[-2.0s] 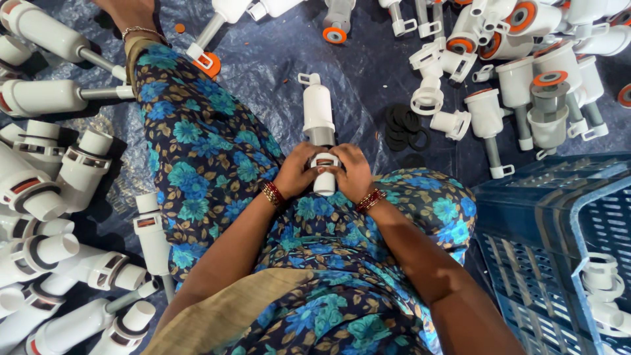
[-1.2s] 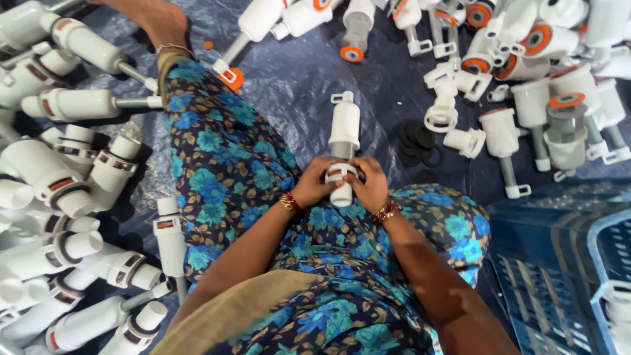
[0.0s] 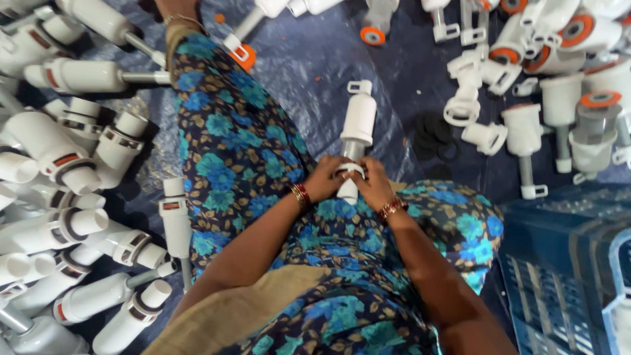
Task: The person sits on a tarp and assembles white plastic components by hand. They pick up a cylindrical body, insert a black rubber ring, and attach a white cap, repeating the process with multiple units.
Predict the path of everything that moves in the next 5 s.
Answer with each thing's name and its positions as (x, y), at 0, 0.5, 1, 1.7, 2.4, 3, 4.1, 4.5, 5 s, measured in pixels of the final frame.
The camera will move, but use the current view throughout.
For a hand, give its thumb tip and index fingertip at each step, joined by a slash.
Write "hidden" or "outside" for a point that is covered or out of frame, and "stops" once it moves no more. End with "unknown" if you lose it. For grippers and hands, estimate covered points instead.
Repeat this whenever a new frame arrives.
white flush valve with slotted cap: (356, 138) (351, 132) (350, 132) (353, 133) (354, 135) (352, 162) (364, 141) (352, 170) (359, 181)
left hand: (347, 177)/(349, 163) (341, 164)/(343, 147) (342, 165)/(345, 149) (343, 168)/(344, 151) (349, 170)/(349, 155) (341, 200)/(347, 184) (355, 198)/(347, 151) (278, 137)/(330, 137) (341, 169)/(337, 145)
right hand: (348, 174)/(359, 164) (355, 169)/(360, 150) (353, 166)/(357, 149) (350, 170)/(358, 155) (352, 171)/(359, 158) (344, 204)/(353, 186) (361, 175)/(365, 160) (370, 198)/(392, 149) (356, 198)/(374, 163)

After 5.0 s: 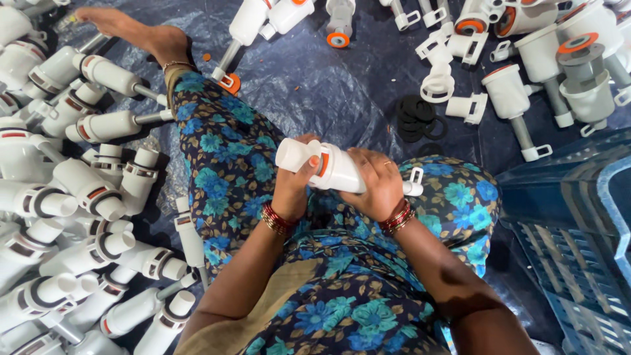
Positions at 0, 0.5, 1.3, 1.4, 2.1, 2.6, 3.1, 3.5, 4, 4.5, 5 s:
white flush valve with slotted cap: (340, 171) (339, 174) (337, 179) (336, 185) (336, 198) (338, 194) (338, 211) (338, 218) (333, 179) (332, 211) (325, 225)
left hand: (316, 161)/(315, 142) (315, 158)/(316, 140) (317, 168)/(313, 147) (323, 178)/(318, 159) (320, 190)/(309, 169) (319, 190)/(308, 157) (331, 199)/(320, 169) (325, 219)/(325, 189) (326, 172)/(308, 147) (319, 224)/(316, 197) (318, 235)/(295, 211)
right hand: (342, 188)/(350, 151) (337, 192)/(350, 155) (335, 195)/(345, 154) (332, 206)/(342, 161) (331, 220)/(340, 171) (330, 222)/(341, 168) (332, 240)/(328, 184) (337, 258)/(317, 205) (324, 193)/(335, 152) (322, 243)/(319, 192) (316, 236)/(333, 192)

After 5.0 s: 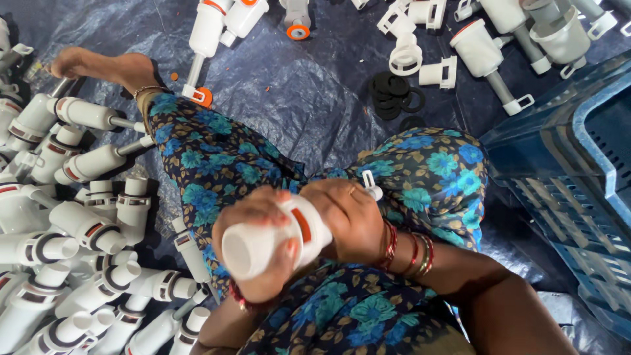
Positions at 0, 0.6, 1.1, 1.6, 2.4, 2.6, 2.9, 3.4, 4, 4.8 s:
white flush valve with slotted cap: (304, 227) (304, 190) (302, 229) (299, 164) (313, 144) (313, 145) (312, 149) (310, 139) (310, 143) (276, 148)
black rubber ring: hidden hidden hidden hidden (391, 81) (375, 84) (314, 148) (306, 136) (313, 140) hidden
left hand: (295, 239)/(267, 219) (291, 183)/(266, 160) (295, 243)/(267, 224) (300, 162)/(275, 148) (338, 149)/(315, 128) (336, 158)/(316, 128) (314, 163)/(310, 127) (310, 152)/(300, 127) (306, 153)/(295, 124) (301, 159)/(275, 132)
right hand: (301, 237)/(307, 192) (301, 203)/(303, 158) (304, 236)/(308, 192) (324, 186)/(300, 137) (401, 82)/(407, 75) (392, 86)/(393, 68) (331, 137)/(320, 129) (319, 152)/(317, 117) (324, 155)/(323, 121) (337, 145)/(341, 97)

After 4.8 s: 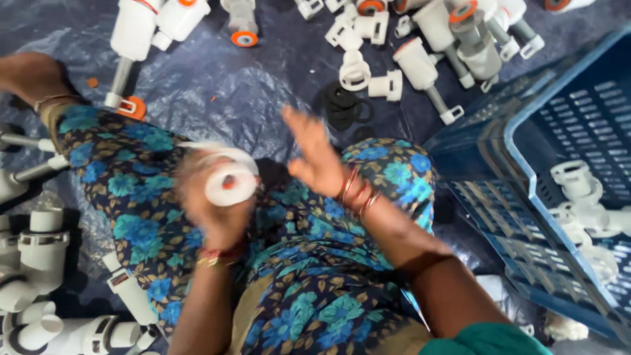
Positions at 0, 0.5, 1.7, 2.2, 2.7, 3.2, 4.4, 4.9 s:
white valve body with grey stem and orange seal: (419, 70) (419, 62) (264, 123) (241, 122) (245, 125) (260, 119) (266, 114) (258, 121)
white slotted cap: (386, 85) (386, 85) (386, 85) (398, 65) (273, 164) (276, 164) (266, 175) (250, 170)
left hand: (255, 185)/(224, 159) (59, 239)/outside (225, 159)/(232, 155) (248, 158)/(237, 151) (260, 164)/(260, 148) (263, 164)/(258, 151) (258, 172)/(249, 166) (247, 164)/(246, 154)
right hand: (291, 166)/(292, 116) (405, 83)/(435, 54) (319, 101)/(317, 62) (392, 66)/(412, 50) (284, 161)/(279, 143) (286, 157)/(284, 143) (258, 173)/(260, 151) (240, 162)/(244, 146)

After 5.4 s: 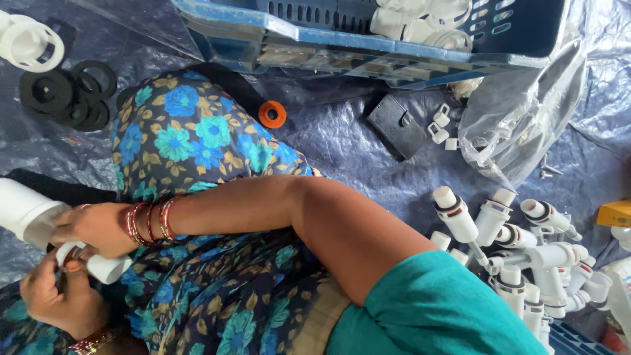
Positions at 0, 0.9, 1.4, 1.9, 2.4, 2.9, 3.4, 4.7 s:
white valve body with grey stem and orange seal: (28, 215) (9, 204) outside (11, 233) (7, 234) (9, 228) (28, 217) (53, 210)
white slotted cap: (94, 261) (64, 264) (57, 257) (100, 262) (102, 262) (104, 256) (120, 255) (119, 244)
left hand: (77, 263)/(67, 257) (50, 264)/(50, 243) (52, 265)/(45, 245) (100, 248)/(79, 235) (112, 239)/(92, 227) (116, 242)/(86, 238) (123, 249)/(100, 243) (144, 233)/(102, 225)
right hand: (84, 259)/(53, 241) (87, 232)/(57, 217) (84, 218)/(70, 204) (108, 231)/(78, 226) (103, 242)/(75, 234) (110, 230)/(85, 228) (130, 233)/(106, 227) (129, 225)/(104, 218)

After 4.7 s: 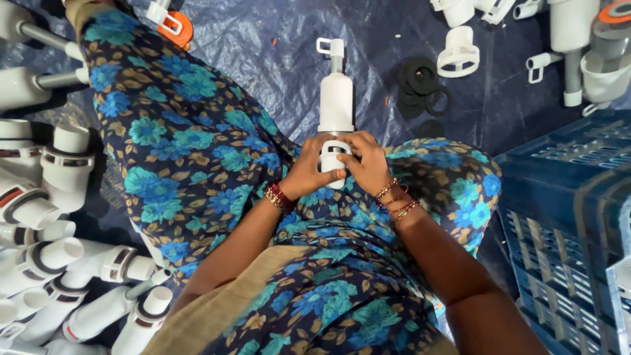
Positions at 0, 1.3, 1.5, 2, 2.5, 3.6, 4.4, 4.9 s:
white valve body with grey stem and orange seal: (336, 104) (332, 131) (348, 175) (323, 272) (331, 290) (339, 194) (322, 195) (352, 203)
white slotted cap: (335, 163) (331, 165) (347, 195) (314, 261) (354, 286) (376, 178) (334, 173) (368, 190)
blue plastic crate: (576, 232) (576, 232) (576, 232) (576, 232) (576, 232) (576, 232) (576, 232) outside
left hand: (343, 172)/(333, 138) (329, 166)/(321, 140) (356, 213)/(346, 173) (322, 287)/(307, 231) (369, 344)/(334, 227) (389, 211)/(359, 134) (340, 204)/(314, 131) (379, 217)/(360, 154)
right hand: (340, 156)/(341, 138) (343, 156)/(343, 137) (362, 179)/(355, 161) (368, 180)/(373, 153) (351, 241)/(348, 218) (359, 271)/(350, 258) (433, 283)/(436, 269) outside

